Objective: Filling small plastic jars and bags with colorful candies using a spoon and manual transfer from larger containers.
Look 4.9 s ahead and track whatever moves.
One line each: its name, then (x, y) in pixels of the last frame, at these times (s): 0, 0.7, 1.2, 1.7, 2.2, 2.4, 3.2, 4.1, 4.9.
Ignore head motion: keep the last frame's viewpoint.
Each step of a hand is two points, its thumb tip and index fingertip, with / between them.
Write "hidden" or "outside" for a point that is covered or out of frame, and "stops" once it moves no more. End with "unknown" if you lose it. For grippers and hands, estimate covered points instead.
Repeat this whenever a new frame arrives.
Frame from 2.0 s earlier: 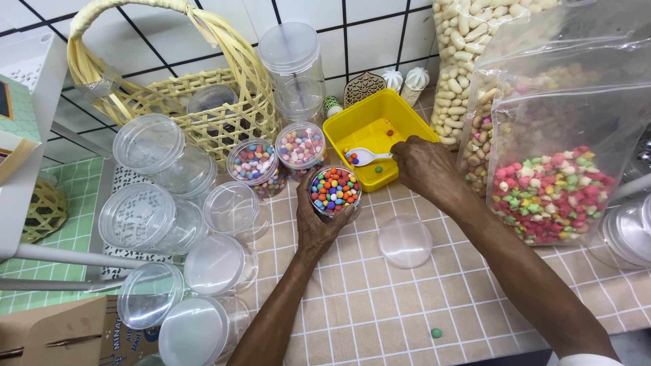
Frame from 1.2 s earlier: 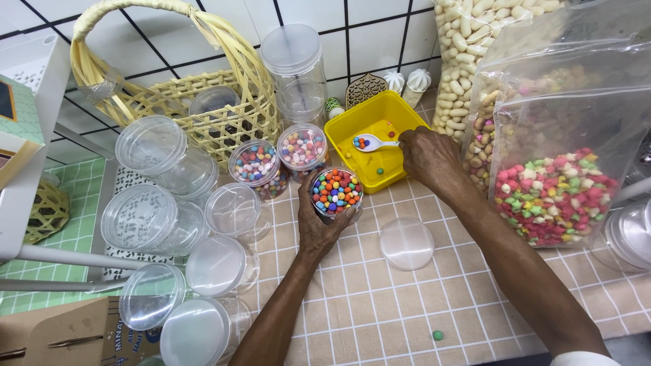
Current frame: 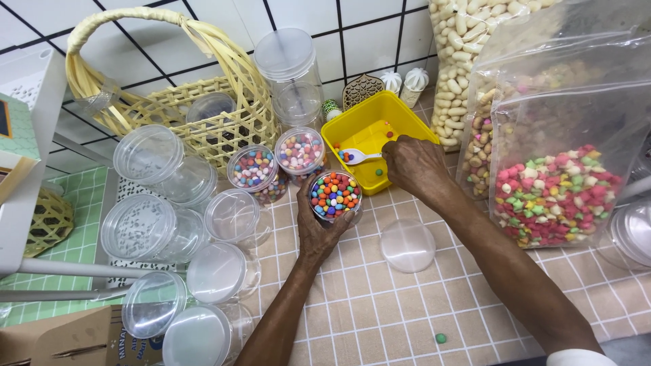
white plastic spoon: (367, 157) (364, 144) (347, 138) (329, 185) (350, 172) (385, 156) (376, 166) (393, 181) (393, 181)
clear jar of multicolored round candies: (335, 197) (334, 197) (333, 197) (332, 198) (331, 199) (331, 198) (332, 199) (332, 197) (345, 206)
translucent round jar lid: (408, 246) (408, 246) (408, 246) (408, 246) (408, 246) (408, 246) (408, 246) (405, 246) (348, 202)
left hand: (351, 216)/(311, 179) (350, 216)/(310, 179) (350, 215)/(311, 178) (357, 218)/(309, 176) (358, 219)/(307, 175) (357, 217)/(309, 175) (356, 215)/(308, 175) (359, 220)/(308, 174) (361, 234)/(319, 172)
right hand: (391, 157)/(387, 160) (392, 143)/(385, 140) (381, 139)/(376, 133) (396, 182)/(383, 180) (422, 176)/(412, 174) (430, 158)/(429, 154) (436, 167)/(431, 158) (396, 275)/(392, 229) (341, 238)/(332, 187)

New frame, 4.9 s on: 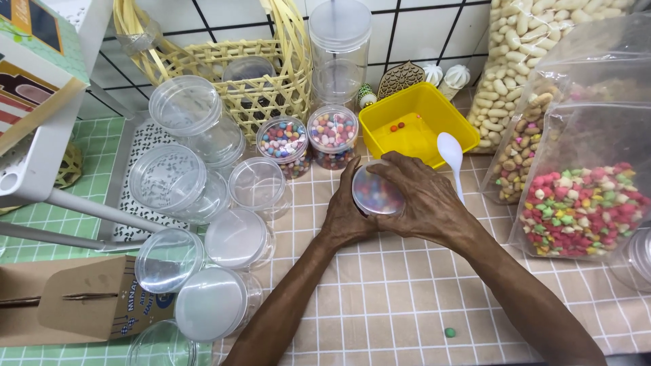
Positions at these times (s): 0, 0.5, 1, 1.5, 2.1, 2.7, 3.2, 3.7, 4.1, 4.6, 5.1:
clear jar of multicolored round candies: (376, 192) (384, 200) (387, 199) (386, 199) (386, 199) (387, 199) (387, 201) (386, 197) (390, 199) stops
translucent round jar lid: (379, 188) (387, 196) (389, 198) (387, 197) (388, 197) (389, 197) (389, 199) (387, 194) (390, 198) stops
left hand: (390, 221)/(354, 154) (397, 229)/(377, 170) (403, 228)/(383, 170) (400, 222)/(383, 170) (399, 223)/(381, 171) (397, 225)/(384, 172) (405, 226)/(383, 173) (404, 227)/(377, 171) (409, 220)/(389, 166) (402, 230)/(391, 181) (401, 232)/(389, 183)
right hand: (371, 222)/(368, 170) (386, 228)/(372, 177) (382, 231)/(383, 177) (380, 225)/(385, 169) (382, 226)/(386, 168) (387, 228)/(384, 170) (387, 229)/(374, 182) (381, 227)/(383, 175) (380, 228)/(382, 169) (384, 233)/(378, 176) (386, 229)/(380, 179)

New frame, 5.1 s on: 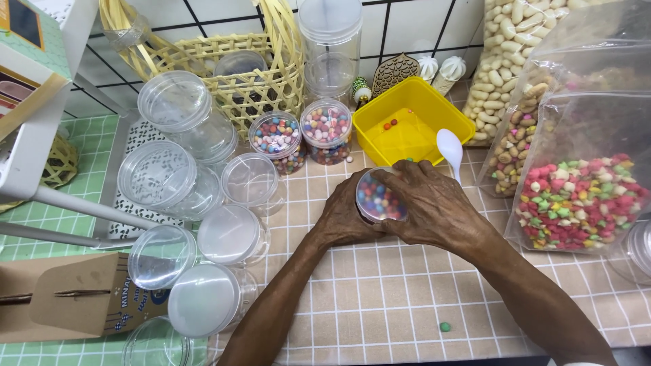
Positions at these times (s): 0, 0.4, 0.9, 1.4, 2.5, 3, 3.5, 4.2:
clear jar of multicolored round candies: (380, 198) (380, 196) (323, 149) (271, 117) stops
translucent round jar lid: (382, 195) (382, 192) (323, 144) (262, 108) (257, 102) stops
clear zip bag of pink, green and white candies: (584, 173) (584, 173) (584, 173) (584, 173) (584, 173) (616, 180) (505, 204) (451, 160)
left hand: (393, 227)/(383, 177) (398, 226)/(365, 155) (354, 175)/(292, 120) (299, 127)/(241, 88) (483, 191)/(478, 159) (556, 177)/(551, 173) (454, 156)/(453, 162) (461, 148)/(453, 102)
right hand: (379, 224)/(374, 174) (380, 224)/(377, 174) (384, 217)/(378, 166) (364, 242)/(350, 206) (589, 120)/(623, 83) outside outside (570, 168)/(513, 139)

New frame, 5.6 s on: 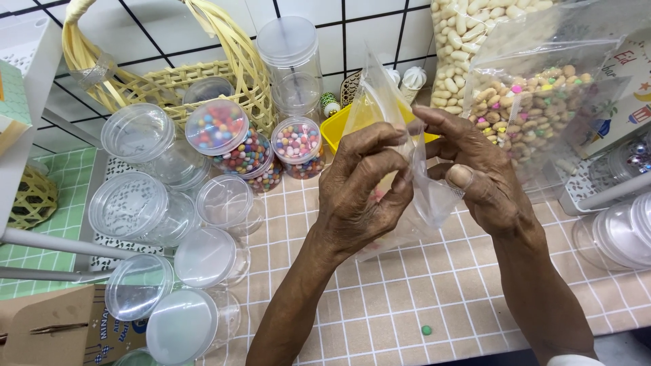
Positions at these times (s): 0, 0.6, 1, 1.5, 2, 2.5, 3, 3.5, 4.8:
clear zip bag of pink, green and white candies: (402, 168) (409, 191) (414, 196) (418, 204) (430, 198) (426, 211) (404, 192) (412, 195) (430, 165)
left hand: (404, 165)/(405, 162) (378, 203)/(396, 189) (369, 208)/(383, 195) (408, 208)/(397, 209) (423, 192)/(405, 113) (421, 181)/(409, 179) (391, 140)/(374, 139) (382, 129)/(372, 131) (347, 113)/(346, 119)
right hand: (454, 173)/(420, 113) (453, 198)/(430, 194) (431, 188)/(425, 188) (433, 177)/(437, 179) (515, 112)/(483, 91) (442, 149)/(440, 144) (428, 239)/(431, 206) (410, 280)/(431, 237) (473, 243)/(473, 213)

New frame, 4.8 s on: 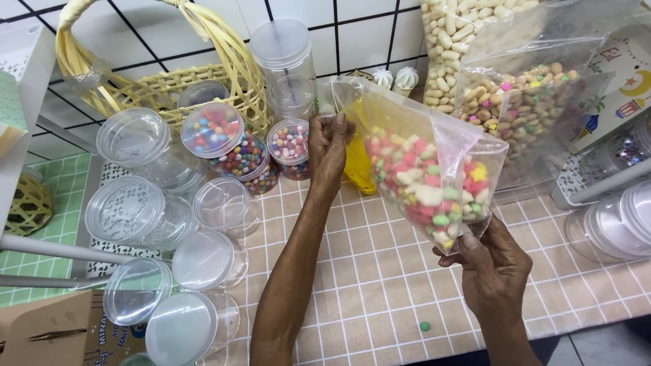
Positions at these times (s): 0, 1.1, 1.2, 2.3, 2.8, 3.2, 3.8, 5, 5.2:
clear zip bag of pink, green and white candies: (422, 163) (412, 91) (411, 91) (436, 90) (425, 85) (438, 80) (439, 80) (432, 83) (431, 77)
left hand: (340, 114)/(340, 120) (334, 112)/(320, 110) (334, 114)/(321, 110) (343, 117)/(347, 113) (348, 125)/(353, 123) (350, 134)/(355, 128) (346, 136)/(344, 143) (332, 128)/(348, 132) (329, 127)/(344, 128)
right hand: (466, 238)/(465, 210) (504, 127)/(473, 116) (509, 120)/(481, 121) (563, 99)/(536, 90) (506, 86)/(516, 90) (539, 74)/(552, 83) (547, 75)/(564, 82) (553, 93)/(575, 59) (540, 96)/(588, 50)

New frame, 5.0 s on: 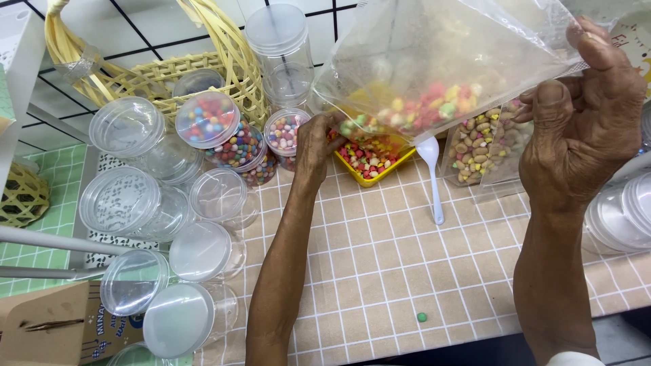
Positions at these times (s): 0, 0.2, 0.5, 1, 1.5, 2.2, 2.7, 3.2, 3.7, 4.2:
clear zip bag of pink, green and white candies: (432, 69) (431, 63) (430, 62) (425, 59) (406, 59) (392, 59) (386, 62) (383, 62) (388, 59) (368, 62)
left hand: (329, 117)/(346, 121) (326, 116)/(342, 118) (334, 121)/(350, 121) (333, 118)/(349, 118) (331, 120)/(347, 124) (338, 121)/(346, 127) (338, 122)/(345, 125) (341, 118)/(347, 120) (350, 120)/(354, 122) (339, 114)/(340, 117)
right hand: (558, 78)/(583, 41) (544, 81)/(597, 30) (526, 81)/(585, 28) (505, 93)/(567, 39) (467, 91)/(498, 48) (469, 86)/(480, 55) (452, 87)/(495, 47) (436, 91)/(444, 73) (439, 88)/(443, 82) (449, 101)/(495, 52)

